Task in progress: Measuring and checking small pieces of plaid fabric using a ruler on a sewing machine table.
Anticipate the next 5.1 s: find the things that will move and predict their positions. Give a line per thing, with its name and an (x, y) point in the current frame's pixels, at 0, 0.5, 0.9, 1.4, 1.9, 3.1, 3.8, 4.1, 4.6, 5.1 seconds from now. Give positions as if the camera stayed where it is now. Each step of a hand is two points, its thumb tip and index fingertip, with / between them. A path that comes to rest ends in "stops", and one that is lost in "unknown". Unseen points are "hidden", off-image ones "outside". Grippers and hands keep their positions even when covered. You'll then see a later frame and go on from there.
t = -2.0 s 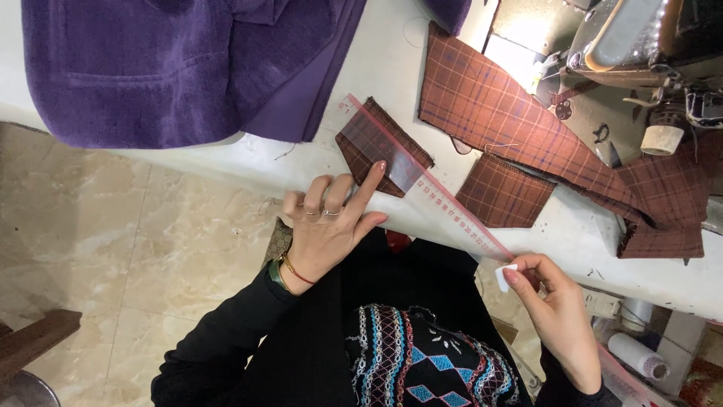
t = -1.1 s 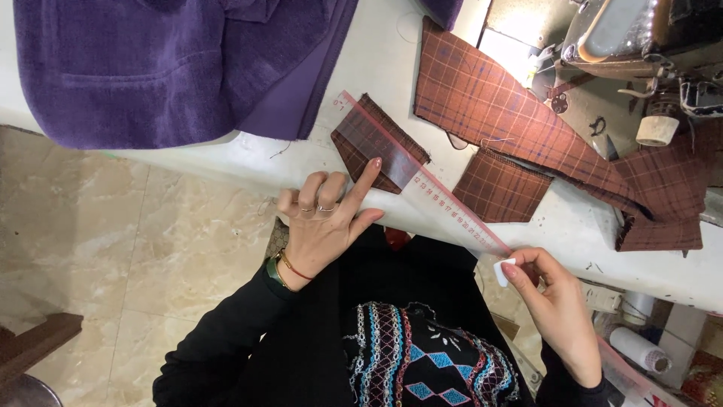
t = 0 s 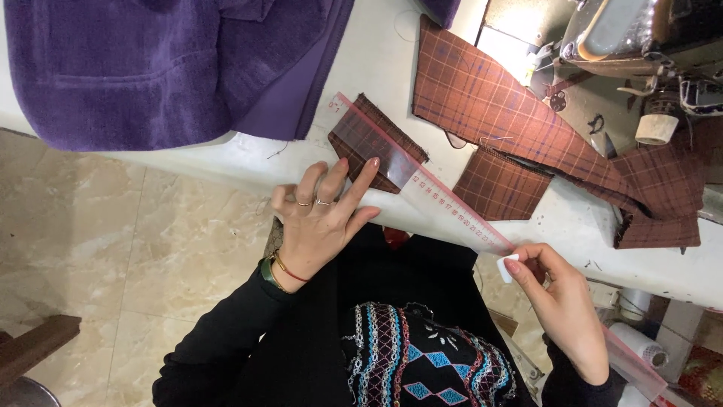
clear ruler with red edge: (481, 235) (482, 236) (482, 238) (488, 240) (492, 240) (483, 248) (575, 203) (575, 201) (571, 202) (566, 205)
white tailor's chalk: (507, 268) (508, 270) (511, 270) (551, 253) hidden (528, 307) (613, 273) (613, 269) (605, 268) (600, 268)
small brown plaid pocket flap: (376, 144) (376, 144) (376, 144) (376, 144) (376, 144) (376, 144) (376, 144) (376, 144) (354, 112) (353, 112)
small brown plaid pocket flap: (502, 185) (502, 185) (502, 185) (502, 185) (502, 185) (502, 185) (516, 185) (483, 195) (431, 170) (429, 166)
left hand: (381, 207)/(373, 162) (363, 178)/(374, 159) (367, 179)/(373, 161) (387, 185)/(377, 158) (394, 193)/(383, 155) (369, 165)/(375, 145) (467, 252)/(483, 207) (454, 249)/(446, 203) (405, 199)/(397, 167) (378, 193)/(364, 165)
right hand: (510, 261)/(512, 270) (512, 263)/(510, 266) (516, 266)/(515, 266) (554, 255)/(560, 252) (374, 109)/(371, 95) (536, 303)/(529, 307) (626, 267)/(621, 269) (625, 266)/(623, 265) (616, 265)/(615, 267) (612, 264)/(611, 268)

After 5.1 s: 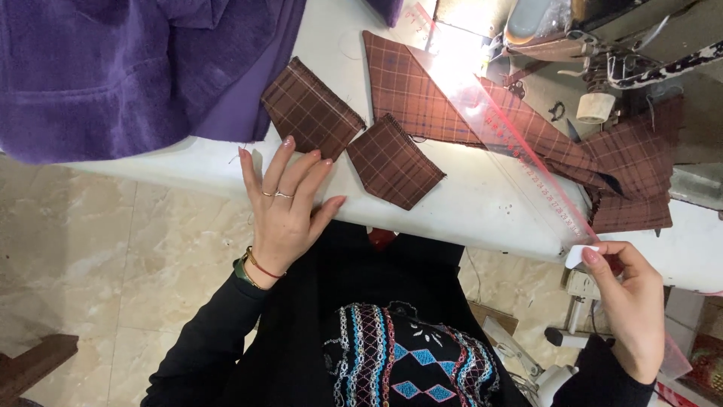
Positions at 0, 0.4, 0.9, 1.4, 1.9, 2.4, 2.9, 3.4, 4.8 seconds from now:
clear ruler with red edge: (540, 194) (540, 195) (539, 197) (535, 191) (537, 185) (506, 231) (519, 251) (541, 255) (536, 252)
white tailor's chalk: (577, 256) (575, 255) (574, 256) (575, 255) (575, 253) (569, 301) (583, 307) (600, 314) (590, 313)
small brown plaid pocket flap: (310, 111) (308, 112) (308, 112) (308, 112) (308, 112) (308, 112) (308, 112) (311, 115) (304, 129)
small brown plaid pocket flap: (393, 162) (391, 175) (382, 179) (378, 177) (378, 177) (378, 177) (378, 177) (386, 180) (387, 180)
left hand: (344, 191)/(328, 164) (393, 227)/(391, 197) (368, 177)/(352, 188) (284, 193)/(286, 195) (313, 204)/(305, 204) (387, 209)/(381, 195) (393, 211)/(356, 204) (363, 185)/(334, 151) (355, 180)/(333, 165)
right hand: (588, 251)/(588, 255) (585, 250)/(587, 253) (586, 252)/(586, 254) (584, 250)/(586, 254) (586, 249)/(587, 252) (576, 297)/(572, 296) (594, 305)/(590, 304) (611, 311)/(609, 312) (600, 311)/(599, 311)

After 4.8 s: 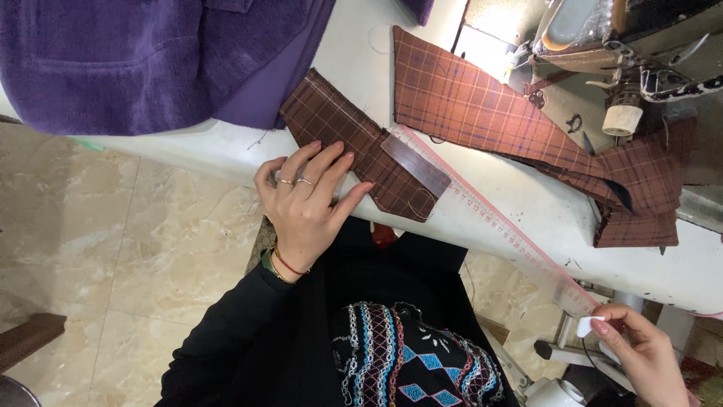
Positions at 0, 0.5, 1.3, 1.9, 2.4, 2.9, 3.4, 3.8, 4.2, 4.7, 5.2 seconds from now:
clear ruler with red edge: (537, 262) (544, 257) (515, 257) (516, 259) (518, 259) (518, 258) (518, 259) (518, 261) (512, 268) (514, 270) (506, 266)
white tailor's chalk: (586, 326) (596, 328) (574, 315) (569, 312) (570, 314) (572, 312) (572, 314) (573, 318) (569, 330) (567, 327) (562, 322)
left hand: (370, 175)/(349, 158) (370, 175)/(349, 158) (369, 177)/(341, 166) (366, 177)/(354, 159) (374, 198)/(348, 175) (393, 234)/(390, 213) (384, 211)/(388, 211) (385, 208)/(390, 211) (384, 209)/(391, 209) (386, 209)/(389, 212) (384, 219)/(386, 211)
right hand: (597, 324)/(596, 324) (608, 323)/(604, 327) (583, 312)/(580, 311) (577, 308)/(575, 309) (578, 308)/(576, 310) (581, 309)/(578, 310) (582, 310)/(578, 311) (583, 314)/(579, 316) (579, 328)/(576, 328) (577, 324)/(573, 324) (570, 318)/(566, 323)

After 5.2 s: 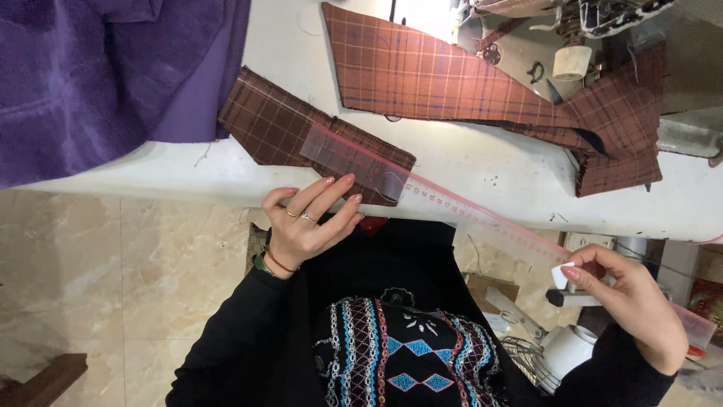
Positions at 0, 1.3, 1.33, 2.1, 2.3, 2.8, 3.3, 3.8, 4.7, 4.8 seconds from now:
clear ruler with red edge: (497, 228) (497, 228) (498, 229) (492, 227) (492, 224) (492, 226) (489, 215) (391, 191) (474, 210) (478, 216)
white tailor's chalk: (560, 275) (559, 275) (559, 275) (555, 273) (556, 271) (564, 266) (417, 160) (439, 175) (475, 200) (502, 227)
left hand: (359, 207)/(358, 199) (360, 215)/(356, 188) (360, 214)/(356, 188) (382, 213)/(363, 175) (384, 211)/(363, 175) (388, 214)/(365, 176) (402, 220)/(378, 169) stops
right hand: (568, 269)/(564, 274) (567, 269)/(564, 274) (566, 269)/(564, 274) (564, 270)/(560, 272) (564, 269)/(557, 269) (571, 267)/(568, 264) (421, 166)/(420, 163) (332, 124)/(348, 127) (475, 202)/(475, 203) (500, 223)/(504, 228)

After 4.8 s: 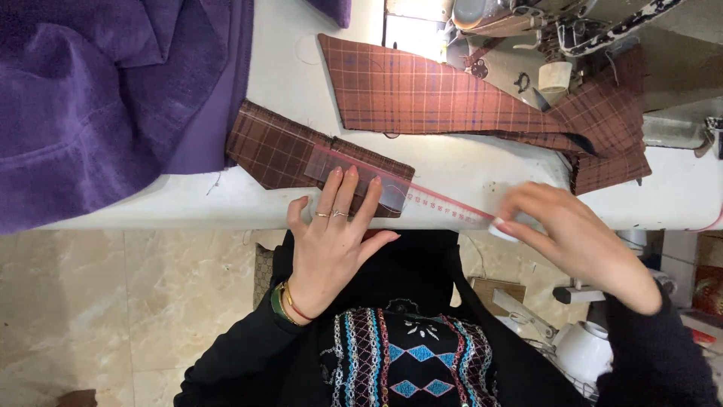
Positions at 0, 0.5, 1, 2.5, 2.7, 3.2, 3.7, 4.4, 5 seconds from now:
clear ruler with red edge: (477, 222) (492, 216) (630, 163) (520, 220) (524, 214) (496, 228) stops
white tailor's chalk: (500, 231) (570, 264) (612, 266) (580, 267) (578, 265) (564, 270) (566, 275) (561, 271) (561, 269)
left hand: (401, 233)/(374, 184) (374, 234)/(340, 205) (260, 223)/(248, 222) (331, 225)/(333, 230) (348, 225)/(341, 211) (356, 228)/(343, 205) (365, 230)/(340, 191) (366, 228)/(339, 189) (364, 224)/(339, 192)
right hand: (498, 227)/(503, 231) (581, 260)/(567, 256) (618, 256)/(611, 264) (587, 258)/(586, 264) (586, 257)/(583, 261) (571, 262)/(566, 265) (574, 267)/(567, 269) (567, 265)/(563, 268) (567, 261)/(562, 264)

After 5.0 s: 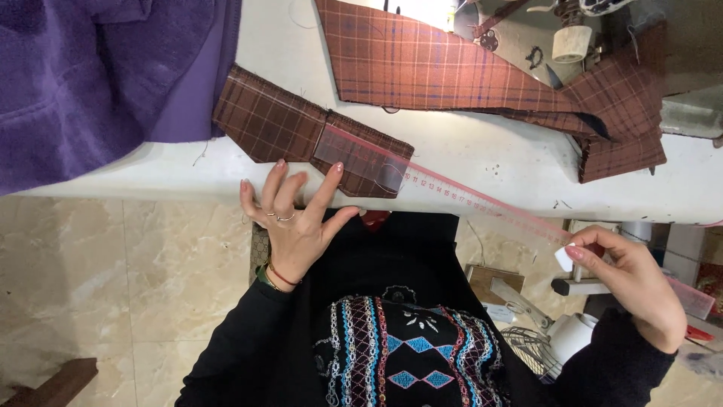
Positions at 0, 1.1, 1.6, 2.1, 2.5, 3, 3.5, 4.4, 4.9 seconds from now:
left hand: (362, 203)/(338, 168) (365, 204)/(341, 169) (365, 206)/(340, 165) (364, 205)/(338, 164) (366, 207)/(339, 164) (362, 203)/(340, 168) (364, 203)/(342, 170) (388, 222)/(359, 165) (350, 186)/(361, 165)

